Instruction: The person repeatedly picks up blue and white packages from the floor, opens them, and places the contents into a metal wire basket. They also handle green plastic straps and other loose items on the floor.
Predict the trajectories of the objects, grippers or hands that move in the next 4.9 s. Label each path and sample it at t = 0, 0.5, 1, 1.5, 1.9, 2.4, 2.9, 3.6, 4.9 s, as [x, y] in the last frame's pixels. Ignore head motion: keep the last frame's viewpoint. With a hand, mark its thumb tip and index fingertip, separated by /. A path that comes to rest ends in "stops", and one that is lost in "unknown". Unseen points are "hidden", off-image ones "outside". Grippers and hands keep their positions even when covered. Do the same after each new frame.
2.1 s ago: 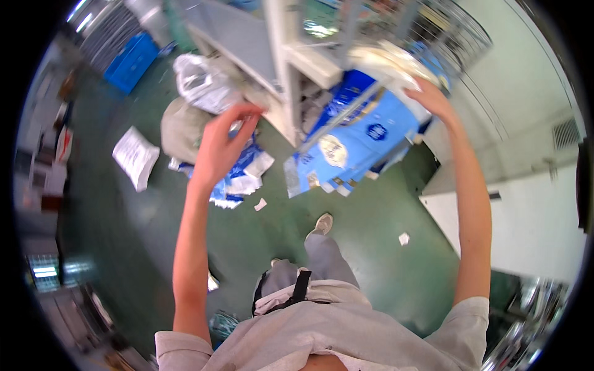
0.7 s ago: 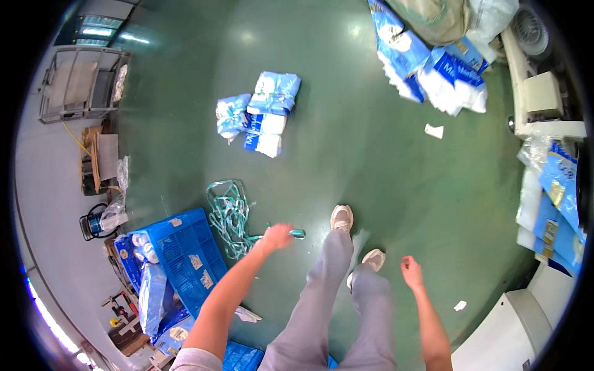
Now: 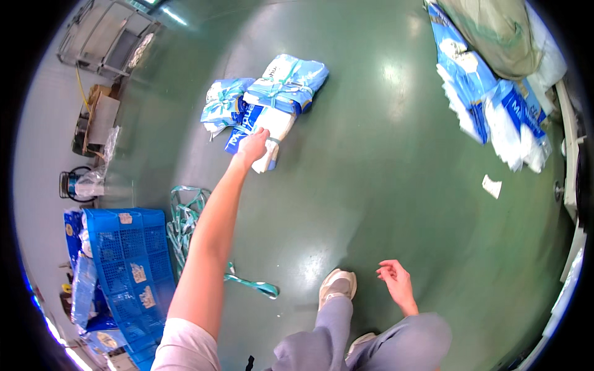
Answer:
stack of blue and white plastic bags: [260, 135] [274, 171] [375, 252] [383, 251] [383, 251] [386, 249] [382, 243] [381, 273] [402, 245]
green plastic strap: [260, 136] [258, 168] [371, 251] [377, 249] [378, 245] [378, 249] [385, 312] [409, 261] hidden
left hand: [265, 147]/[268, 137] [297, 182]/[286, 183] [324, 248]/[327, 241] [375, 259]/[373, 247] [376, 254]/[374, 247] [376, 253]/[371, 247] [374, 325]/[363, 323] [416, 291]/[423, 239] [381, 236]/[378, 222]
right hand: [384, 269]/[383, 266] [392, 264]/[392, 260] [388, 269]/[392, 252] [383, 252]/[388, 251] [391, 249]/[397, 238] [388, 251]/[387, 267] [380, 268]/[389, 249] [408, 271]/[415, 289] [416, 274]/[425, 267]

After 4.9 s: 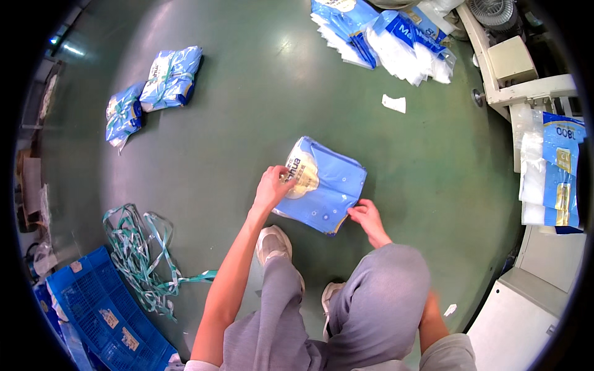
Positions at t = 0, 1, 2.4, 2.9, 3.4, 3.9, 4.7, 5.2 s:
stack of blue and white plastic bags: [320, 185] [321, 189] [331, 206] [292, 188] [295, 192] [294, 191] [283, 183] [283, 183]
left hand: [293, 182]/[287, 172] [330, 190]/[325, 168] [338, 249]/[352, 240] [233, 200]/[250, 203] [242, 200]/[260, 198] [240, 200]/[258, 195] [298, 227]/[280, 212] [262, 210]/[248, 197]
right hand: [348, 209]/[357, 201] [329, 224]/[335, 218] [332, 165]/[329, 153] [351, 184]/[354, 174] [346, 190]/[358, 180] [348, 187]/[358, 182] [306, 241]/[290, 211] [321, 205]/[317, 191]

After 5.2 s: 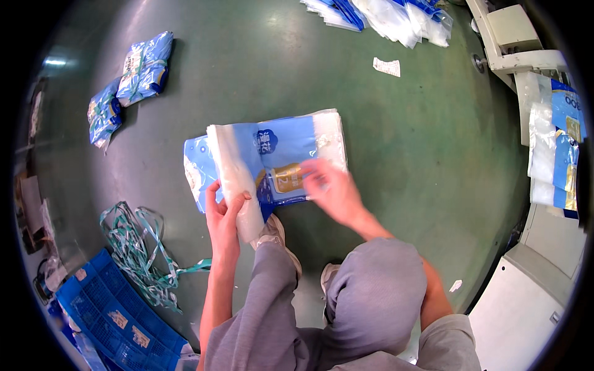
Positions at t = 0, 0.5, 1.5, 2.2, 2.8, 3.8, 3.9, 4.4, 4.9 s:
left hand: [242, 195]/[227, 181] [292, 190]/[275, 172] [255, 196]/[247, 181] [312, 221]/[298, 184] [291, 192]/[289, 172] unknown
right hand: [308, 183]/[304, 167] [340, 174]/[344, 174] [306, 202]/[301, 190] [303, 184]/[305, 168] [312, 180]/[312, 167] unknown

